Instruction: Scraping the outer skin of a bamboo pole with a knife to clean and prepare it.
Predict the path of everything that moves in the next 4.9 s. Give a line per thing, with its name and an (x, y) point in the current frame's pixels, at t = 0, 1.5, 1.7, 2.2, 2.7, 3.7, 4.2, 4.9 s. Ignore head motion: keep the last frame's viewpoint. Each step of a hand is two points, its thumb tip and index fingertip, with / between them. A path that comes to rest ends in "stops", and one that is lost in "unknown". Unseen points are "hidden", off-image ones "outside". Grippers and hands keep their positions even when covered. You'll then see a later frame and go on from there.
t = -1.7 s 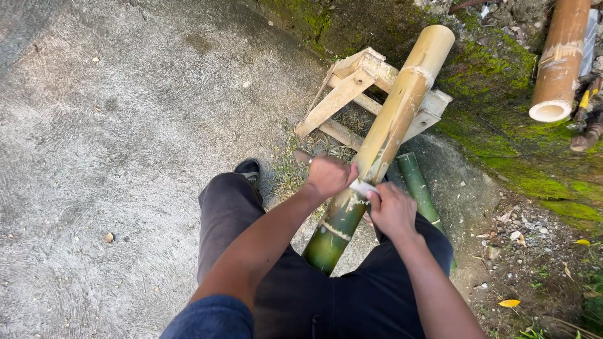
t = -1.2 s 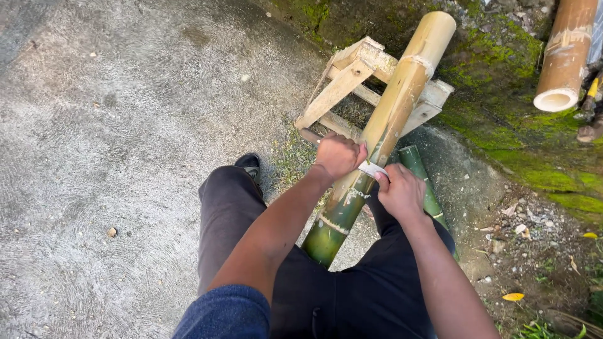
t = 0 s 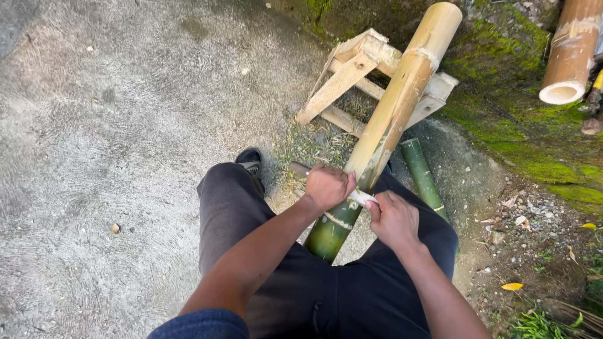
knife with wooden handle: (352, 193) (345, 170) (338, 185) (336, 188) (342, 188) (338, 175) (335, 188) (339, 187)
left hand: (354, 174)/(339, 188) (342, 149)/(323, 165) (334, 163)/(316, 178) (335, 167)/(316, 181) (341, 170)/(323, 182) (334, 157)/(318, 173) (336, 166)/(318, 180) (338, 167)/(319, 178)
right hand: (369, 203)/(378, 205) (363, 179)/(371, 180) (354, 196)/(363, 196) (353, 197)/(361, 199) (360, 197)/(367, 198) (354, 183)/(362, 186) (354, 197)/(363, 200) (357, 198)/(366, 200)

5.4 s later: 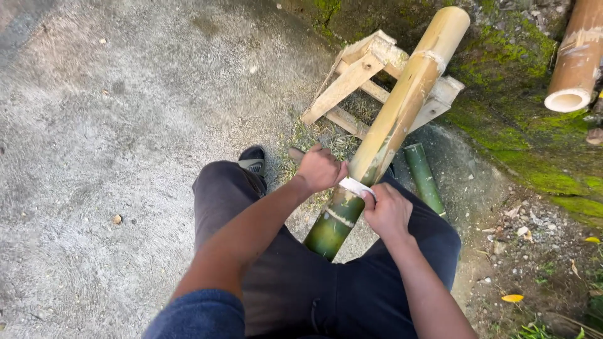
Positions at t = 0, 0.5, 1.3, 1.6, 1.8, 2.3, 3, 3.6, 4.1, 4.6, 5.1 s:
knife with wooden handle: (348, 183) (354, 192) (404, 130) (454, 50) (452, 44) (449, 46) (449, 49) (448, 51) (448, 53) (446, 58) (444, 62)
left hand: (345, 165)/(327, 176) (353, 176)/(335, 183) (411, 136)/(379, 128) (468, 39)/(435, 45) (468, 24)/(433, 39) (456, 26)/(431, 38) (455, 25)/(430, 43) (453, 26)/(429, 44) (451, 29)/(428, 47) (449, 36)/(427, 54) (447, 40)/(425, 58)
right hand: (365, 192)/(371, 194) (374, 203)/(381, 202) (414, 136)/(419, 140) (478, 32)/(474, 57) (479, 24)/(472, 52) (476, 30)/(472, 51) (475, 37)/(469, 55) (473, 38)/(468, 58) (470, 39)/(467, 58) (468, 44)/(464, 66) (467, 48)/(464, 69)

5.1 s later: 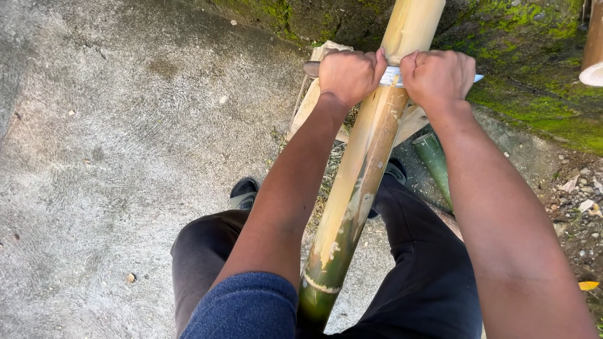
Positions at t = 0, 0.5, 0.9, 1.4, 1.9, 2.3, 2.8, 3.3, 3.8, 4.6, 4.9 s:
knife with wooden handle: (391, 75) (389, 86) (385, 95) (381, 107) (376, 121) (366, 142) (358, 171) (351, 197) (341, 222) (334, 253) (333, 275)
left hand: (383, 51)/(366, 74) (381, 64)/(364, 86) (378, 73)/(362, 93) (373, 87)/(357, 106) (367, 101)/(351, 120) (359, 122)/(344, 140) (352, 152)/(335, 169) (344, 180)/(327, 193) (333, 205)/(319, 215) (327, 235)/(315, 245) (329, 259)/(314, 259)
right hand: (416, 51)/(420, 75) (411, 62)/(413, 82) (407, 73)/(411, 95) (402, 85)/(408, 102) (396, 99)/(401, 119) (386, 122)/(392, 141) (377, 153)/(384, 167) (370, 181)/(376, 194) (358, 208)/(365, 220) (354, 238)/(358, 250) (346, 265)/(358, 281)

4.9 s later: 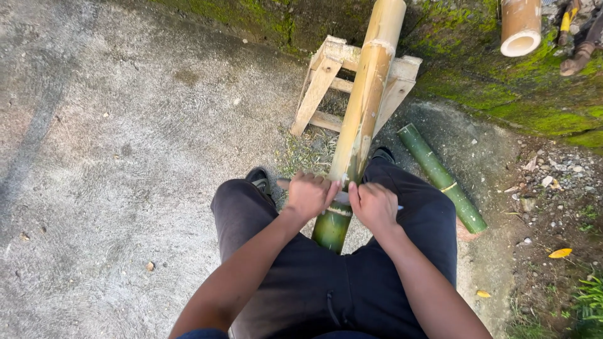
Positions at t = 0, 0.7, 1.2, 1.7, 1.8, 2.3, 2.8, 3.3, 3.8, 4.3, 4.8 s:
knife with wooden handle: (340, 197) (353, 108) (353, 80) (350, 102) (350, 104) (351, 109) (341, 144) (340, 134) (341, 149) (336, 171) (336, 174)
left hand: (336, 182)/(324, 189) (353, 97)/(338, 109) (349, 62)/(335, 81) (342, 85)/(333, 99) (342, 87)/(333, 103) (344, 91)/(333, 108) (333, 128)/(322, 144) (333, 119)/(322, 133) (334, 132)/(324, 147) (330, 156)/(318, 168) (328, 162)/(318, 173)
right hand: (350, 185)/(361, 199) (368, 93)/(379, 115) (371, 63)/(376, 80) (368, 86)/(372, 99) (368, 89)/(373, 102) (370, 94)/(374, 108) (359, 129)/(365, 144) (360, 118)/(365, 130) (360, 137)/(365, 148) (356, 156)/(361, 168) (355, 160)/(360, 171)

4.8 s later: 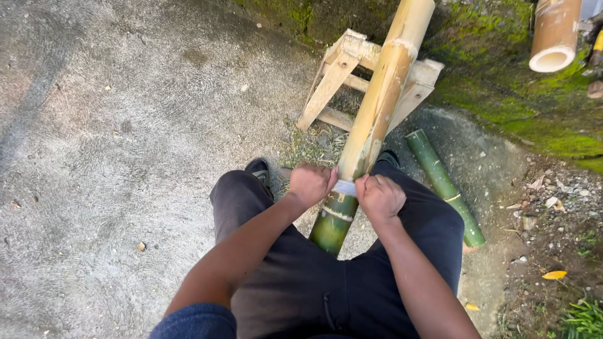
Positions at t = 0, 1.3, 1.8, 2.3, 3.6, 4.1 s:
knife with wooden handle: (343, 186) (390, 91) (404, 37) (403, 36) (400, 41) (400, 43)
left hand: (336, 173)/(324, 182) (392, 78)/(370, 90) (409, 18)/(378, 40) (403, 13)/(380, 39) (396, 19)/(378, 46) (395, 22)/(378, 47)
right hand: (366, 174)/(369, 186) (413, 74)/(412, 91) (429, 22)/(426, 39) (427, 22)/(424, 34) (421, 27)/(417, 40) (420, 28)/(418, 44)

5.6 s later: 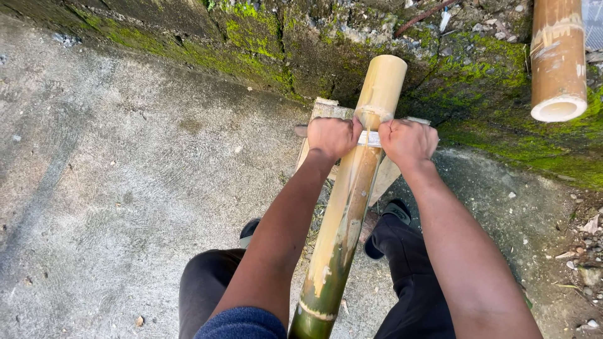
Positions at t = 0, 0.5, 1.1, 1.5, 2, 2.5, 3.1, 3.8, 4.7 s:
knife with wooden handle: (367, 137) (366, 143) (364, 152) (359, 168) (336, 229) (294, 313) (348, 195) (363, 201) (346, 162)
left hand: (356, 120)/(343, 141) (355, 125)/(341, 148) (353, 135)/(338, 158) (349, 150)/(334, 176) (325, 210)/(310, 233) (294, 311)/(280, 293) (328, 197)/(338, 187) (283, 225)/(291, 216) (348, 150)/(325, 165)
right hand: (388, 122)/(390, 132) (387, 128)/(388, 138) (384, 136)/(387, 148) (380, 152)/(384, 165) (355, 211)/(364, 227) (302, 335)/(315, 316) (358, 203)/(365, 200) (382, 216)/(392, 219) (365, 144)/(372, 162)

